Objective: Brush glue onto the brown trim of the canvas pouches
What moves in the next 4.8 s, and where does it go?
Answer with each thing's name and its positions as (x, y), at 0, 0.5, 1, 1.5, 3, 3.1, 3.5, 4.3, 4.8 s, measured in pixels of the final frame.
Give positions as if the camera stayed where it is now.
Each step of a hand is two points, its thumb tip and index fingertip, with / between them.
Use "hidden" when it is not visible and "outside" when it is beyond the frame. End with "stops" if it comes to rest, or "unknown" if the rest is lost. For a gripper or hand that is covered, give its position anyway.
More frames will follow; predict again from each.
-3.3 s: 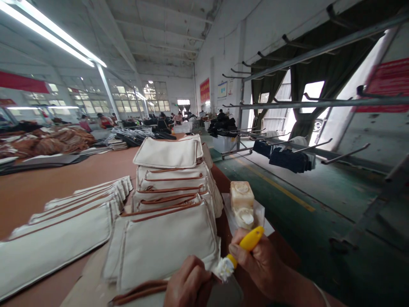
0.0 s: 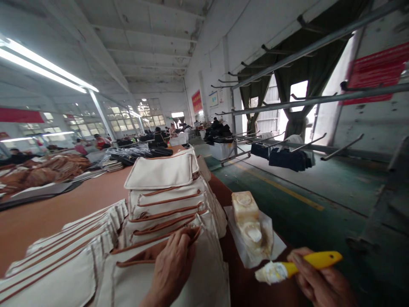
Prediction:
yellow-handled glue brush: (298, 267) (263, 225) (271, 248) (255, 234) (287, 246) (323, 238) (303, 242) (274, 247) (257, 239)
canvas pouch with brown trim: (169, 275) (167, 267) (168, 277) (182, 298) outside (168, 301) hidden outside outside
left hand: (191, 246)/(193, 243) (192, 237)/(195, 237) (192, 242)/(192, 236) (208, 260)/(210, 267) (203, 274)/(202, 282) (197, 253)/(195, 262) (220, 247)/(226, 246) (195, 263)/(195, 267) (211, 268)/(213, 272)
right hand: (296, 259)/(290, 263) (258, 224)/(257, 228) (273, 254)/(266, 254) (254, 226)/(252, 231) (285, 232)/(285, 242) (326, 220)/(326, 228) unknown

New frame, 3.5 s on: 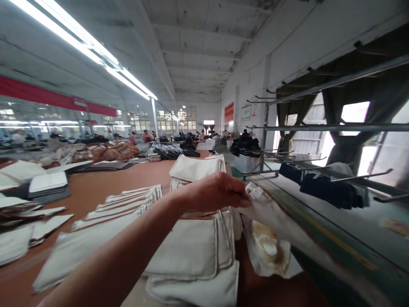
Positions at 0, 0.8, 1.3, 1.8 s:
yellow-handled glue brush: (314, 244) (286, 248) (272, 239) (262, 236)
canvas pouch with brown trim: (297, 239) (201, 272) (204, 271) (208, 272)
left hand: (249, 206)/(252, 210) (216, 240)/(214, 244) (227, 250)/(228, 254) (238, 257)/(238, 269)

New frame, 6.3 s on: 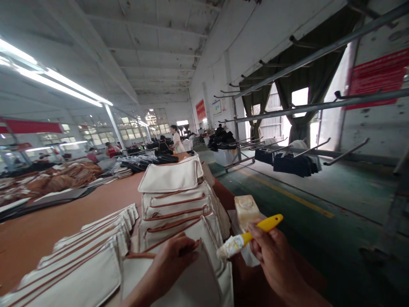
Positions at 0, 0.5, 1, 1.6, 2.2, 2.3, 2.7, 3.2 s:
yellow-handled glue brush: (249, 236) (246, 231) (238, 235) (250, 248) (356, 222) (360, 223) (297, 232) (242, 234)
canvas pouch with brown trim: (182, 280) (192, 292) (188, 301) (200, 306) (229, 246) (203, 278) (192, 287) (195, 291)
left hand: (195, 255)/(188, 262) (217, 269)/(210, 282) (216, 289)/(209, 291) (210, 295)/(211, 297) (159, 192)/(186, 234) (168, 208)/(183, 252) (180, 270)/(180, 270) (200, 256)/(197, 260)
right hand: (251, 227)/(252, 235) (239, 223)/(238, 232) (238, 225)/(240, 235) (247, 233)/(249, 242) (354, 213)/(362, 229) (354, 214)/(365, 230) (298, 223)/(301, 233) (243, 224)/(248, 238)

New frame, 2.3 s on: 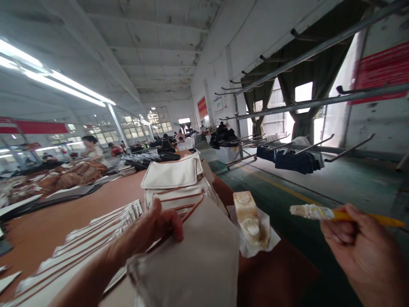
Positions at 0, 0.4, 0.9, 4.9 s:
yellow-handled glue brush: (344, 216) (287, 225) (237, 227) (257, 249)
canvas pouch with brown trim: (195, 260) (188, 262) (189, 264) (119, 236)
canvas pouch with brown trim: (171, 240) (171, 240) (171, 240) (183, 250)
left hand: (165, 200)/(179, 239) (180, 258)/(180, 258) (198, 246)/(196, 250) (195, 225)/(195, 226)
right hand: (339, 207)/(348, 222) (288, 216)/(291, 226) (238, 217)/(243, 230) (257, 230)/(257, 239)

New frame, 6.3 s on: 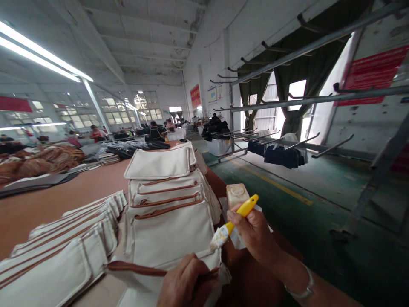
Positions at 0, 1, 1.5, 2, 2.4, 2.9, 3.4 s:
yellow-handled glue brush: (233, 223) (297, 239) (276, 223) (263, 212) (255, 211) (261, 221) (245, 221)
canvas pouch with brown trim: (160, 287) (181, 279) (242, 260) (188, 257) (187, 253) (191, 266) (189, 277)
left hand: (208, 276)/(204, 282) (189, 254)/(190, 262) (208, 226)/(212, 234) (162, 247)/(168, 244) (196, 226)/(192, 228) (210, 237)/(209, 243) (214, 254)/(215, 258)
right hand: (231, 215)/(233, 225) (300, 226)/(296, 235) unknown

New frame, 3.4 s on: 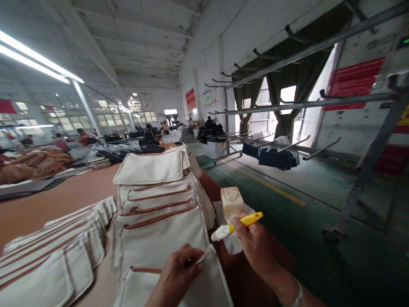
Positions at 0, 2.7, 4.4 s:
canvas pouch with brown trim: (179, 288) outside (28, 297)
left hand: (206, 262)/(207, 266) (194, 269)/(194, 272) (187, 219)/(185, 217)

